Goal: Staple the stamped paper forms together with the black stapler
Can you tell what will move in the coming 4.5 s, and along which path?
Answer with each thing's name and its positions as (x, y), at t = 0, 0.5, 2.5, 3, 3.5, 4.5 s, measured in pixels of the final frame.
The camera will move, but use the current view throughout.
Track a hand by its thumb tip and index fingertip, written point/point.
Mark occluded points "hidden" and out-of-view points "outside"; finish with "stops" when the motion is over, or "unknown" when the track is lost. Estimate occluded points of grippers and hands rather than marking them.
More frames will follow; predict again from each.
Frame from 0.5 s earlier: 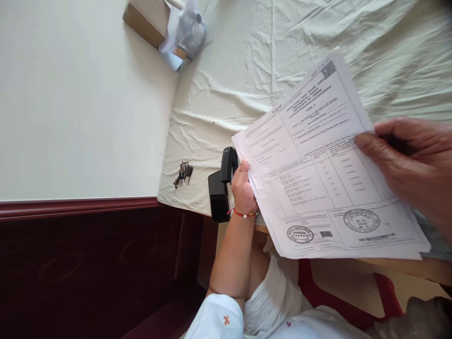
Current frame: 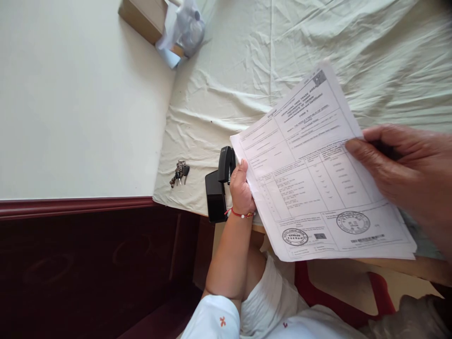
stack of stamped paper forms: (318, 174) (311, 170) (343, 218) (330, 232) (332, 214) (341, 220)
black stapler: (226, 164) (226, 164) (231, 159) (246, 163) stops
right hand: (353, 144)/(345, 145) (344, 147)/(338, 132) (332, 168)/(341, 185) (312, 187)/(324, 200) (321, 178)/(328, 190) (332, 179)/(341, 191)

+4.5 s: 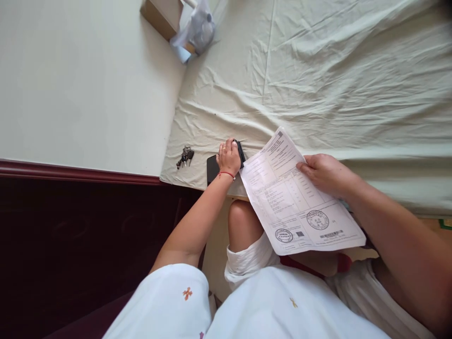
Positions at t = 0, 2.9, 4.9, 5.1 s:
stack of stamped paper forms: (295, 196) (211, 140) (223, 184) (236, 218)
left hand: (235, 141)/(237, 138) (192, 153)/(191, 146) (199, 187)/(209, 184) (211, 217)/(221, 213)

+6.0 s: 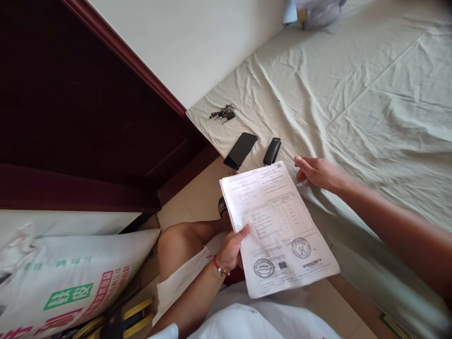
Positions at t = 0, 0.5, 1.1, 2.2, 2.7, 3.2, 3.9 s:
stack of stamped paper forms: (273, 226) (292, 217) (305, 215) (308, 209) (301, 208) (296, 206) (305, 205)
left hand: (250, 226)/(257, 222) (263, 220)/(266, 214) (265, 211)/(268, 207) (274, 216)/(268, 208) unknown
right hand: (292, 158)/(296, 174) (301, 179)/(293, 159) (308, 167)/(304, 166) unknown

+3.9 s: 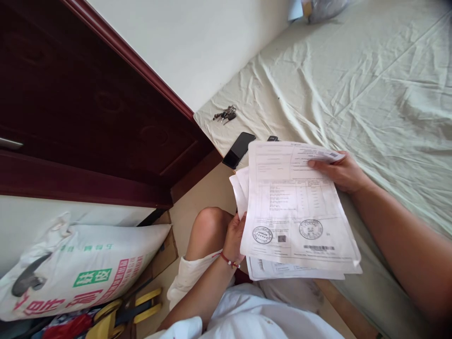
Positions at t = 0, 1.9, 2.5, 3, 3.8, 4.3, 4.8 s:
stack of stamped paper forms: (295, 207) (292, 213) (294, 214) (296, 219) (297, 223) (289, 223) (280, 202)
right hand: (307, 165)/(306, 161) (302, 169)/(300, 169) (301, 171)/(301, 171) (305, 166)/(298, 165) (297, 175)/(312, 180) (297, 172)/(296, 156) (303, 183)/(290, 177)

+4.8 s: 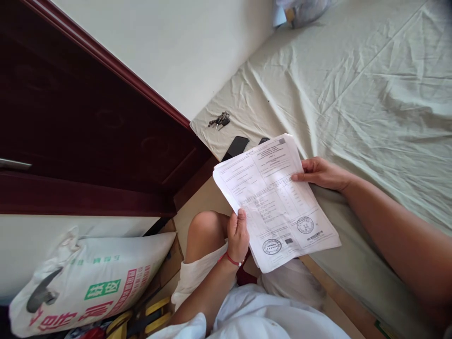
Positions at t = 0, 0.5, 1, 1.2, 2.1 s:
stack of stamped paper forms: (274, 200) (280, 199) (287, 204) (288, 207) (305, 223)
left hand: (242, 209)/(244, 203) (247, 180)/(240, 155) (251, 173)/(245, 160) (246, 166)/(243, 156) (250, 173)/(248, 176)
right hand: (293, 180)/(282, 175) (296, 180)/(283, 175) (294, 172)/(285, 172) (294, 170)/(285, 171) (291, 164)/(291, 172)

